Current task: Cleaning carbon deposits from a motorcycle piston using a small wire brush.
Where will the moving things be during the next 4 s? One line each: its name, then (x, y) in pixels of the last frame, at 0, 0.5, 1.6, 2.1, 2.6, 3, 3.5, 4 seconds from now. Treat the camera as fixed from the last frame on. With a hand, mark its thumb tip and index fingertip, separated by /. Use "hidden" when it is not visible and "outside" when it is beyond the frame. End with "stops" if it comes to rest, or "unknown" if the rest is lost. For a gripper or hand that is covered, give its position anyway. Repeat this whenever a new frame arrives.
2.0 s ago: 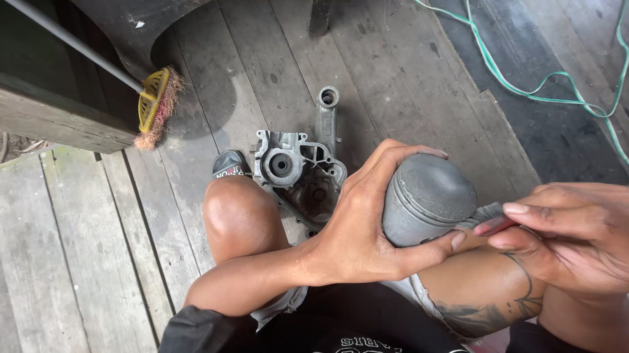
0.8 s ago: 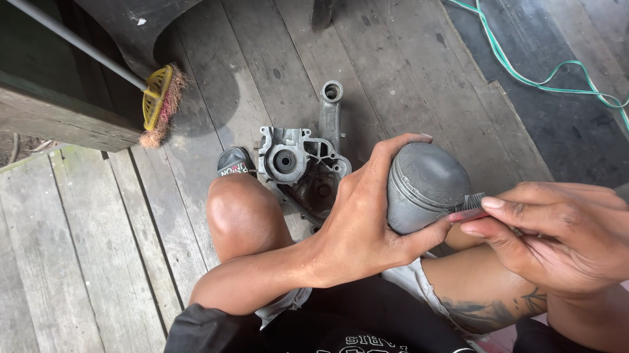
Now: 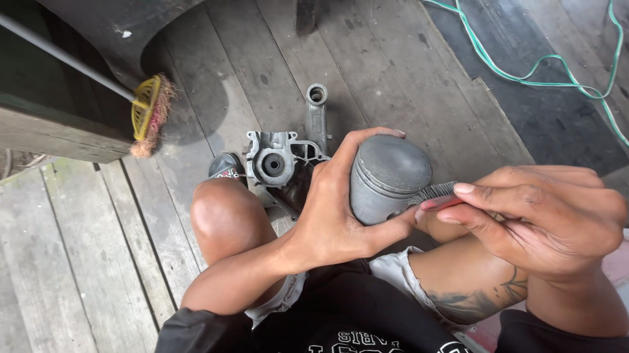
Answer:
grey metal piston: (389, 179) (389, 180) (388, 191) (388, 188) (389, 184) (396, 190) (392, 192) (399, 197)
small red-handled wire brush: (444, 200) (452, 201) (464, 199) (471, 197) (463, 202) (463, 215) (476, 203) (484, 215)
left hand: (412, 214)/(397, 136) (418, 216)/(395, 139) (410, 242)/(415, 171) (414, 238)/(407, 154) (420, 229)/(397, 141) (420, 239)/(415, 161) (413, 249)/(420, 167) (420, 251)/(424, 177)
right hand: (441, 204)/(472, 194) (449, 219)/(471, 195) (461, 216)/(483, 193) (462, 208)/(485, 190) (457, 211)/(479, 192) (461, 230)/(482, 201) (473, 217)/(495, 195) (482, 225)/(509, 200)

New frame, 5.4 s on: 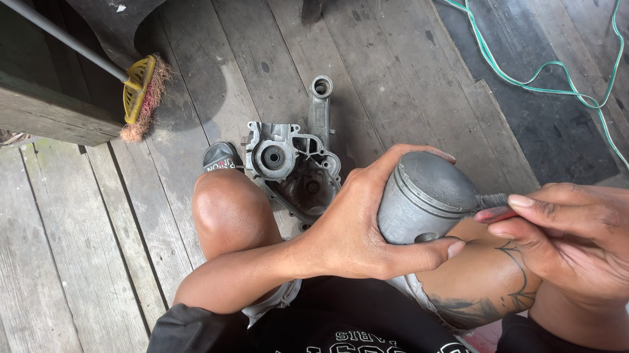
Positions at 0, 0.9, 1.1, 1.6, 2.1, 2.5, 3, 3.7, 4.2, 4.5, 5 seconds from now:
grey metal piston: (426, 198) (432, 187) (434, 181) (438, 193) (422, 201) (415, 195) (417, 187) (427, 200) (425, 203) (425, 201) (424, 196)
small red-handled wire brush: (498, 213) (459, 224) (451, 220) (499, 176) (471, 215) (464, 224) (491, 212) (511, 220) stops
left hand: (449, 252)/(449, 165) (431, 223)/(418, 135) (420, 207)/(416, 133) (432, 213)/(426, 145) (407, 246)/(420, 157) (408, 233)/(414, 151) (447, 222)/(409, 144) (448, 258)/(448, 185) (441, 260)/(447, 181) (443, 257)/(447, 180) (445, 250)/(445, 181)
right hand: (494, 226)/(525, 205) (456, 231)/(480, 209) (445, 222)/(474, 213) (470, 174)/(505, 168) (473, 230)/(481, 204) (466, 236)/(473, 214) (485, 226)/(514, 200) (506, 235)/(536, 210) (507, 235)/(536, 209) (504, 234)/(533, 209) (498, 231)/(534, 211)

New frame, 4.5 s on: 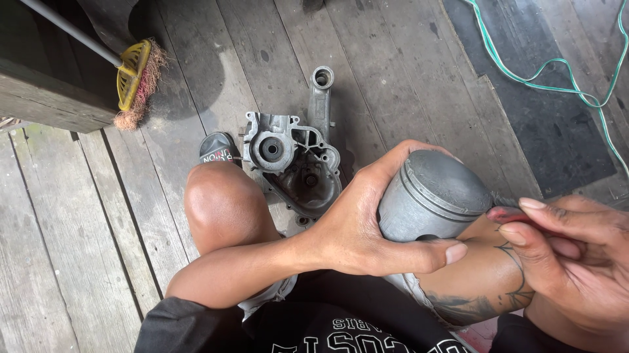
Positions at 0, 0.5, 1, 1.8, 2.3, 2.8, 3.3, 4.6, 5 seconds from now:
grey metal piston: (431, 197) (431, 193) (432, 197) (432, 197) (429, 195) (433, 187) (443, 185) (430, 183) (436, 188)
small red-handled wire brush: (512, 215) (510, 216) (510, 232) (514, 221) (502, 223) (487, 216) (506, 214) (445, 229) (528, 189)
left hand: (448, 255)/(455, 176) (452, 248)/(453, 178) (451, 256)/(456, 186) (447, 256)/(459, 188) (446, 250)/(446, 174) (456, 227)/(419, 136) (450, 232)/(410, 141) (441, 226)/(398, 136) (445, 225)/(409, 141)
right hand: (506, 231)/(536, 207) (500, 229)/(538, 209) (503, 245)/(530, 218) (508, 234)/(542, 211) (494, 236)/(530, 212) (477, 220)/(511, 212) (498, 226)/(533, 203) (435, 230)/(473, 224) (549, 199)/(552, 169)

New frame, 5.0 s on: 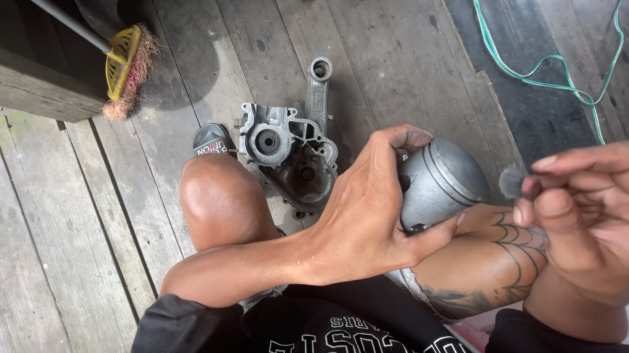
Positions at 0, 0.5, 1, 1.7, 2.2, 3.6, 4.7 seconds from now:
grey metal piston: (440, 183) (448, 195) (445, 193) (447, 189) (441, 178) (432, 175) (440, 178)
small red-handled wire brush: (529, 185) (494, 173) (474, 198) (479, 226) (489, 197) (471, 180) (451, 226)
left hand: (448, 221)/(413, 135) (439, 233)/(452, 146) (423, 231)/(447, 147) (414, 202)/(455, 139) (413, 196)/(445, 130) (407, 206)/(431, 126) (423, 203)/(441, 132)
right hand: (549, 196)/(553, 166) (494, 181)/(522, 167) (482, 203)/(495, 199) (475, 238)/(483, 225) (483, 205)/(496, 191) (463, 179)/(491, 185) (448, 236)/(465, 217)

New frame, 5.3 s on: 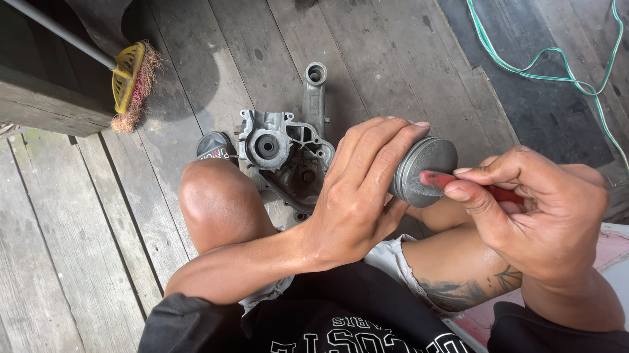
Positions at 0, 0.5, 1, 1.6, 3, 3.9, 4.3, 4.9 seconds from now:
grey metal piston: (423, 172) (419, 163) (432, 173) (423, 166) (409, 158) (416, 162) (430, 161) (411, 146)
small red-handled wire brush: (456, 182) (463, 148) (517, 148) (476, 177) (478, 165) (481, 161) (461, 180) (483, 179)
left hand: (413, 195)/(422, 128) (405, 195)/(416, 123) (420, 206)/(430, 131) (423, 199)/(417, 117) (412, 180)/(398, 104) (411, 182)/(409, 114) (435, 193)/(430, 117) (418, 178)/(403, 101)
right hand: (446, 189)/(475, 189) (455, 146)/(478, 155) (542, 158)/(547, 143) (480, 190)/(513, 185) (484, 173)/(503, 170) (492, 171)/(515, 171) (459, 187)/(491, 181) (480, 185)/(498, 184)

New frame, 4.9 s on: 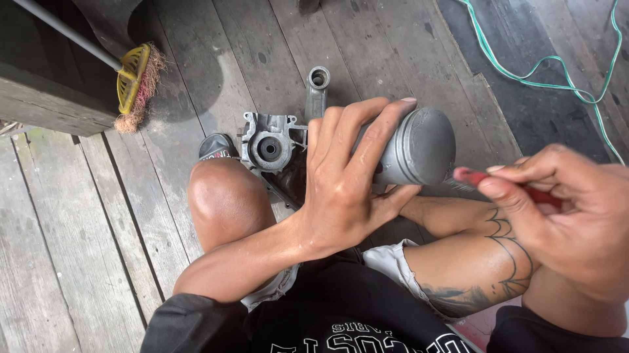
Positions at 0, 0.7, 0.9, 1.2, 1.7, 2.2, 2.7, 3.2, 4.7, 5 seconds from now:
grey metal piston: (415, 147) (425, 163) (415, 158) (422, 165) (432, 174) (430, 167) (426, 162) (441, 183) (425, 195) (423, 194)
small red-handled wire brush: (486, 180) (468, 183) (472, 187) (518, 156) (474, 177) (493, 156) (464, 158) (470, 128) (468, 191) (487, 164)
left hand: (422, 179)/(407, 102) (435, 191)/(421, 119) (424, 184)/(410, 114) (429, 187)/(419, 117) (428, 198)/(433, 129) (423, 194)/(431, 122) (423, 194)/(425, 120) (435, 213)/(444, 138) (440, 220)/(438, 163) (440, 217)/(437, 160)
right hand: (484, 187)/(502, 185) (462, 192)/(489, 189) (468, 193)/(492, 192) (532, 164)/(563, 154) (474, 187)/(502, 187) (500, 169)/(519, 158) (469, 170)/(487, 171) (487, 141)/(502, 136) (451, 209)/(470, 198) (466, 178)/(497, 171)

